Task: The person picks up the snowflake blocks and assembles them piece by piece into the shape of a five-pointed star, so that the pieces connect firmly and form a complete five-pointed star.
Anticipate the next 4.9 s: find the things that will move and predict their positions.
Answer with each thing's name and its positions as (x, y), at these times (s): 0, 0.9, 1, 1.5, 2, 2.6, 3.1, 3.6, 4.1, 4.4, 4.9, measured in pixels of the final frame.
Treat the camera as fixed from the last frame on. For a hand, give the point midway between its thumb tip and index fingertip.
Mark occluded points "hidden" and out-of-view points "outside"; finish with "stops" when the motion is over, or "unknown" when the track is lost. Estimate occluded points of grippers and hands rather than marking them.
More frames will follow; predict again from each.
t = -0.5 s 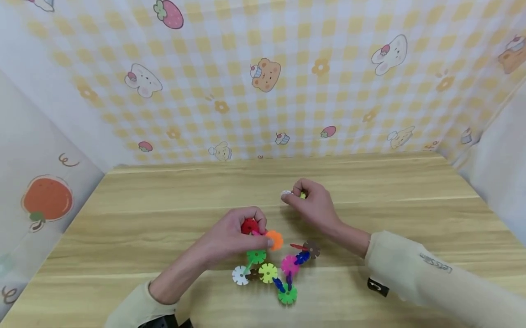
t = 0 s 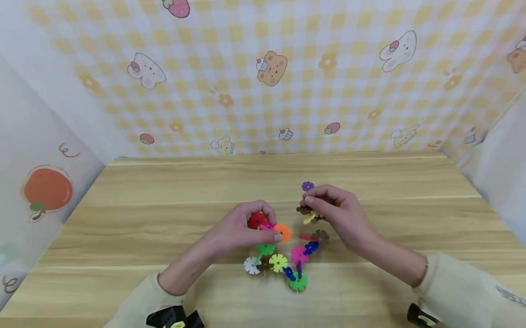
large multicolored snowflake block star assembly: (282, 255) (280, 254) (280, 254) (275, 250) (274, 254) (274, 259) (283, 270) (274, 277) (272, 271) (272, 272) (275, 267)
small white, yellow and brown snowflake block cluster: (309, 214) (309, 231) (308, 232) (301, 228) (300, 236) (300, 231) (301, 234) (288, 236) (281, 232) stops
left hand: (275, 234) (277, 237) (278, 239) (272, 234) (271, 240) (271, 242) (290, 250) (283, 249) (276, 244) (276, 245) (280, 242)
right hand: (302, 201) (298, 229) (297, 230) (289, 228) (285, 242) (283, 237) (283, 236) (289, 221) (311, 210) (317, 195) (308, 184)

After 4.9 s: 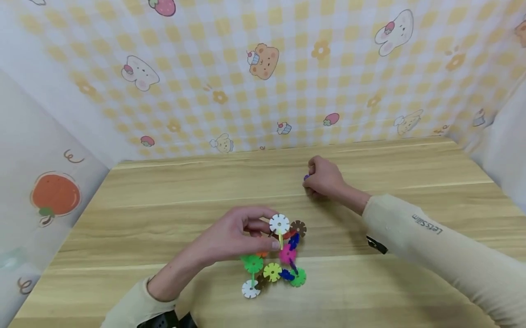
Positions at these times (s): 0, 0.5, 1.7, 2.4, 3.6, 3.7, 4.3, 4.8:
large multicolored snowflake block star assembly: (272, 262) (279, 256) (290, 237) (288, 245) (284, 237) (287, 244) (295, 253) (298, 247)
small white, yellow and brown snowflake block cluster: (279, 228) (274, 224) (274, 216) (268, 222) (259, 218) (262, 223) (274, 233) (269, 227)
purple snowflake block: (307, 178) (312, 179) (309, 221) (293, 225) (283, 226) (286, 233) (298, 247) (293, 238)
left hand: (277, 237) (272, 237) (277, 222) (270, 232) (275, 229) (277, 234) (288, 248) (284, 241)
right hand: (307, 178) (307, 184) (305, 222) (295, 229) (308, 213) (311, 203) (285, 223) (298, 217)

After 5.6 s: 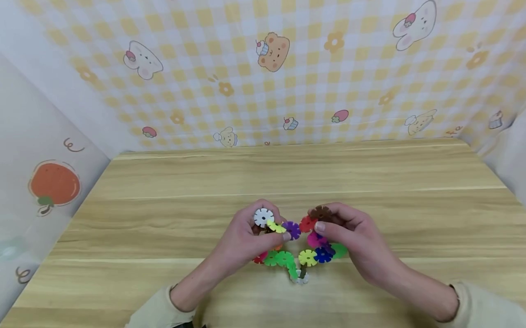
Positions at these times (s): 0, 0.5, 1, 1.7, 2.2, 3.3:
large multicolored snowflake block star assembly: (301, 250) (300, 247) (303, 240) (296, 237) (304, 218) (297, 221)
small white, yellow and brown snowflake block cluster: (266, 221) (267, 219) (268, 214) (266, 208) (289, 183) (295, 191)
purple snowflake block: (291, 231) (293, 227) (297, 220) (291, 215) (308, 195) (305, 204)
left hand: (282, 232) (283, 230) (288, 223) (284, 213) (273, 222) (266, 209)
right hand: (311, 221) (313, 221) (317, 216) (310, 213) (324, 195) (335, 202)

